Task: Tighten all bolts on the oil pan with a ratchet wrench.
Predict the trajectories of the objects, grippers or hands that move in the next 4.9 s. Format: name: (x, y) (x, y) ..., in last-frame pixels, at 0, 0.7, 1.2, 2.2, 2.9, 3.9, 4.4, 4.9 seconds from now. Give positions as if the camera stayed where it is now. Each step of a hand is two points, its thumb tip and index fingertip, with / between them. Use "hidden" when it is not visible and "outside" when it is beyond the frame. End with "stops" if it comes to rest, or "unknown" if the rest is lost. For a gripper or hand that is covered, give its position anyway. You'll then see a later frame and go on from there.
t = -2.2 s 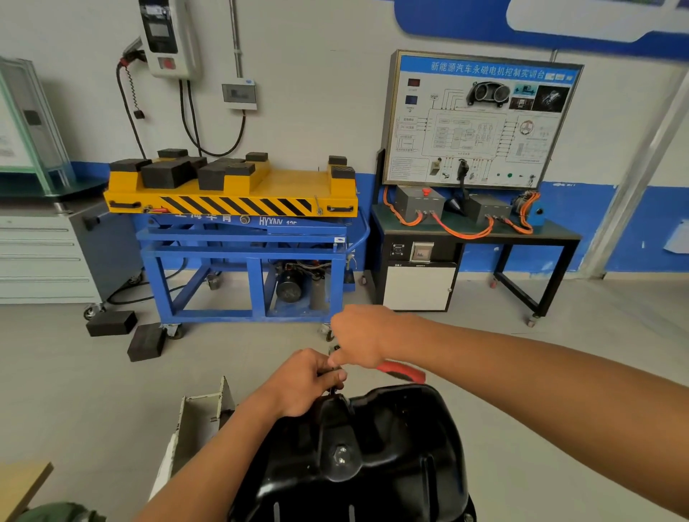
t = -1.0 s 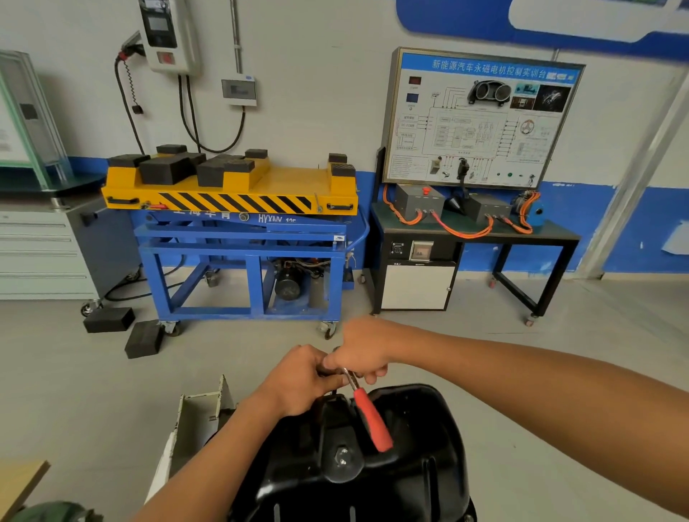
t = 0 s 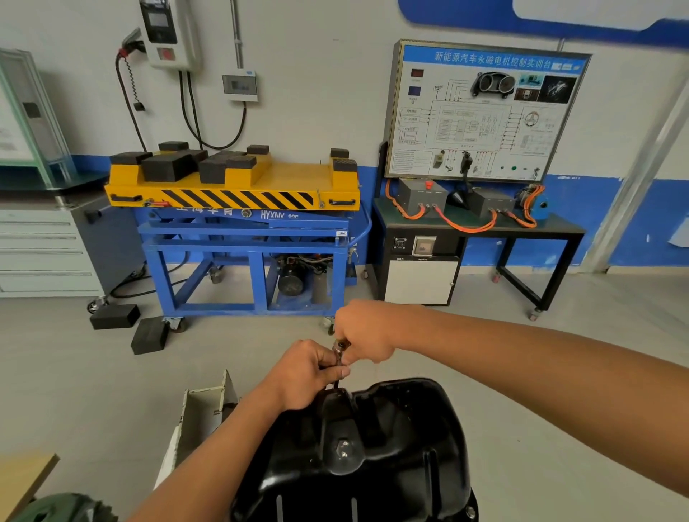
red-handled ratchet wrench: (340, 348) (339, 351) (370, 383) (337, 332) (383, 381) (341, 354) (331, 331) (340, 346)
left hand: (347, 370)/(329, 386) (348, 369)/(338, 385) (350, 370)/(353, 381) (349, 371)/(334, 389) (352, 374)/(346, 386) (350, 374)/(326, 388) (350, 373)/(333, 388) (350, 370)/(338, 385)
right hand: (344, 358)/(359, 351) (347, 351)/(357, 348) (341, 349)/(354, 355) (361, 344)/(358, 348) (331, 350)/(361, 354) (354, 344)/(357, 346) (347, 354)/(345, 354) (332, 355)/(365, 344)

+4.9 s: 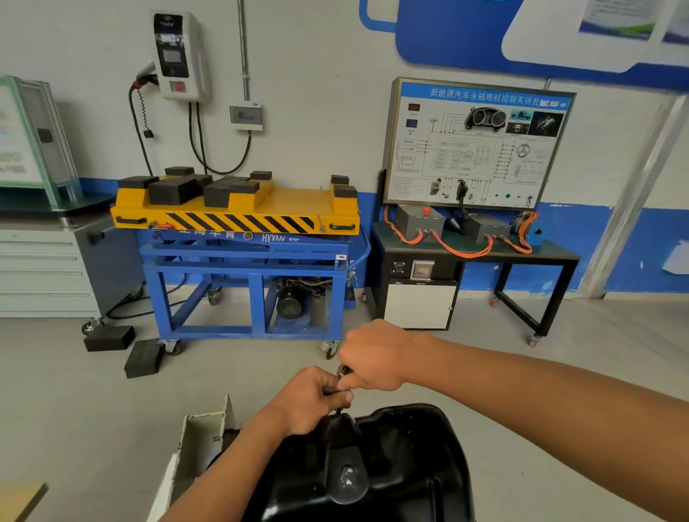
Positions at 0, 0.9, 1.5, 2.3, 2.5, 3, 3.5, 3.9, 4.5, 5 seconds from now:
red-handled ratchet wrench: (343, 370) (388, 387) (337, 358) (378, 385) (371, 412) (358, 411) (340, 365) (340, 366) (340, 415) (378, 403)
left hand: (352, 395)/(341, 410) (353, 396)/(340, 414) (351, 397)/(338, 414) (352, 397)/(351, 412) (350, 400)/(354, 409) (349, 393)/(353, 402) (346, 391)/(341, 404) (348, 390)/(343, 405) (352, 396)/(341, 411) (348, 395)/(349, 403)
right hand: (336, 380)/(368, 368) (333, 383)/(364, 378) (353, 375)/(346, 369) (340, 377)/(372, 374) (334, 373)/(367, 379) (329, 376)/(350, 394) (358, 370)/(354, 370) (357, 373)/(346, 367) (326, 357)/(356, 373) (327, 369)/(363, 372)

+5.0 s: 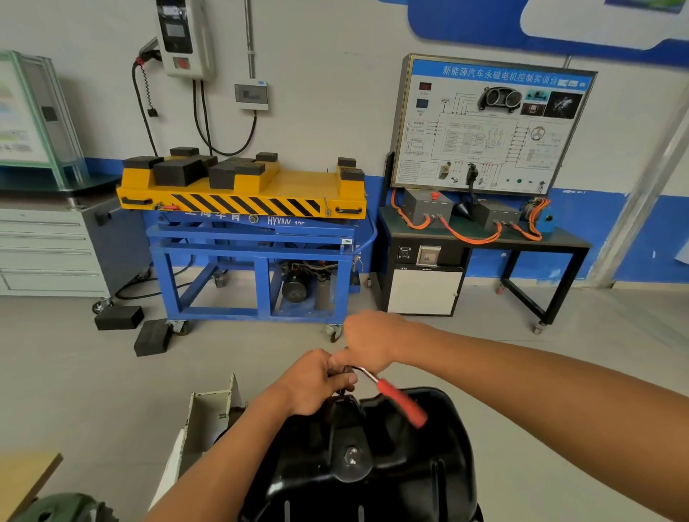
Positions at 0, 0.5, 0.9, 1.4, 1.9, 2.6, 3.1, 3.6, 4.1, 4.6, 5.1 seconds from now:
red-handled ratchet wrench: (382, 385) (346, 358) (384, 380) (380, 376) (391, 378) (384, 380) (393, 375) (343, 386) (392, 374) (336, 338) (392, 370)
left hand: (352, 377)/(353, 385) (360, 387)/(338, 403) (357, 390)/(337, 402) (354, 389)/(342, 402) (340, 397)/(345, 404) (335, 399)/(337, 397) (333, 397)/(334, 401) (357, 381)/(344, 390) (357, 381)/(337, 394) (353, 384)/(350, 395) (354, 375)/(353, 386)
right hand: (332, 351)/(367, 355) (339, 365)/(366, 357) (334, 347)/(364, 349) (324, 348)/(362, 352) (337, 346)/(377, 351) (327, 353)/(363, 353) (334, 360)/(372, 352) (331, 334)/(357, 363) (366, 361)/(370, 356) (358, 345)/(339, 358) (348, 360)/(372, 358)

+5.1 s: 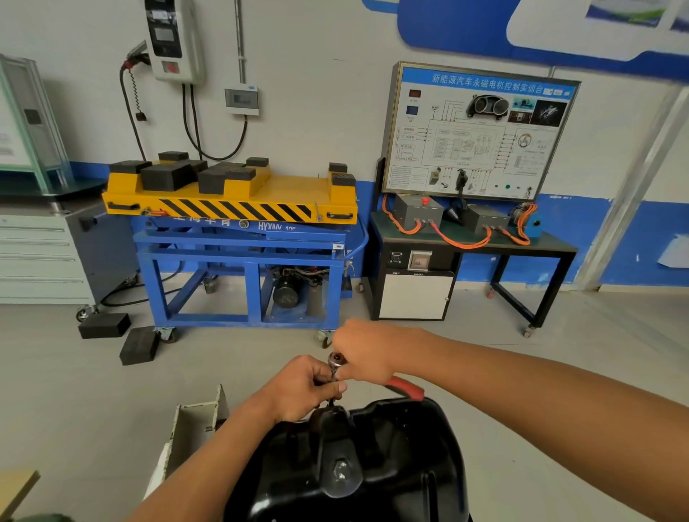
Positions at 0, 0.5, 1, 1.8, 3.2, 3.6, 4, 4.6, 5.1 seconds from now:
red-handled ratchet wrench: (382, 379) (327, 399) (363, 396) (344, 367) (340, 361) (341, 367) (350, 364) (370, 361) (377, 364)
left hand: (344, 385)/(343, 396) (324, 389)/(322, 401) (348, 386)/(342, 398) (348, 387)/(337, 399) (345, 385)/(342, 396) (349, 389)/(335, 405) (362, 392)/(345, 405) (361, 406)/(352, 415) (358, 404)/(354, 413)
right hand: (338, 370)/(362, 367) (316, 367)/(319, 377) (330, 375)/(346, 383) (355, 350)/(359, 356) (334, 372)/(343, 356) (334, 380)/(351, 362) (342, 379)/(349, 366) (360, 372)/(372, 365) (366, 374)/(391, 368)

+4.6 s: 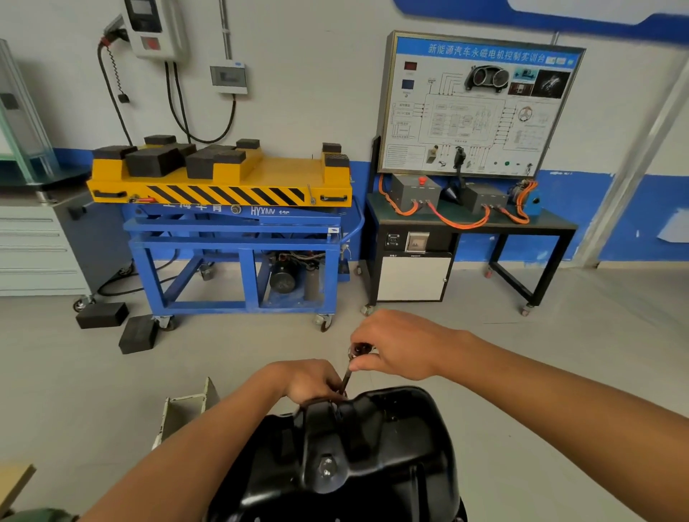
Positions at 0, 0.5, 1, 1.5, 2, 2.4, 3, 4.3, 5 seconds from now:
red-handled ratchet wrench: (358, 351) (365, 354) (366, 354) (367, 398) (389, 361) (367, 344) (405, 385) (363, 346) (373, 394)
left hand: (350, 396)/(342, 405) (348, 394)/(343, 404) (348, 394)/(345, 401) (369, 384)/(368, 386) (373, 376)/(367, 380) (371, 379)/(370, 389) (375, 376)/(369, 384) (370, 372)/(368, 377) (372, 379)/(371, 382)
right hand: (346, 364)/(360, 356) (353, 365)/(380, 358) (354, 362)/(391, 360) (347, 336)/(380, 354) (361, 357)/(385, 353) (375, 357)/(375, 354) (355, 353)/(391, 357) (368, 359)/(367, 350) (341, 350)/(381, 371)

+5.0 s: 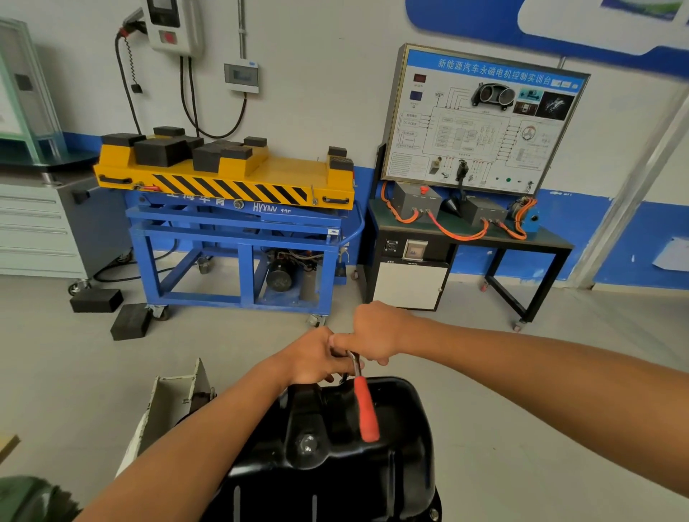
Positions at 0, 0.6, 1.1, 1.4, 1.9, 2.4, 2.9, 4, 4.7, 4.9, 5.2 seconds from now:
red-handled ratchet wrench: (360, 382) (352, 339) (354, 339) (380, 383) (396, 359) (353, 334) (393, 365) (350, 334) (345, 333) (382, 366) (354, 380)
right hand: (331, 337)/(369, 360) (351, 349)/(372, 337) (350, 351)/(365, 338) (342, 338)/(384, 358) (345, 344)/(373, 356) (361, 345)/(361, 343) (346, 346)/(379, 353) (353, 342)/(369, 331) (345, 341)/(368, 334) (334, 339)/(371, 340) (333, 329)/(361, 345)

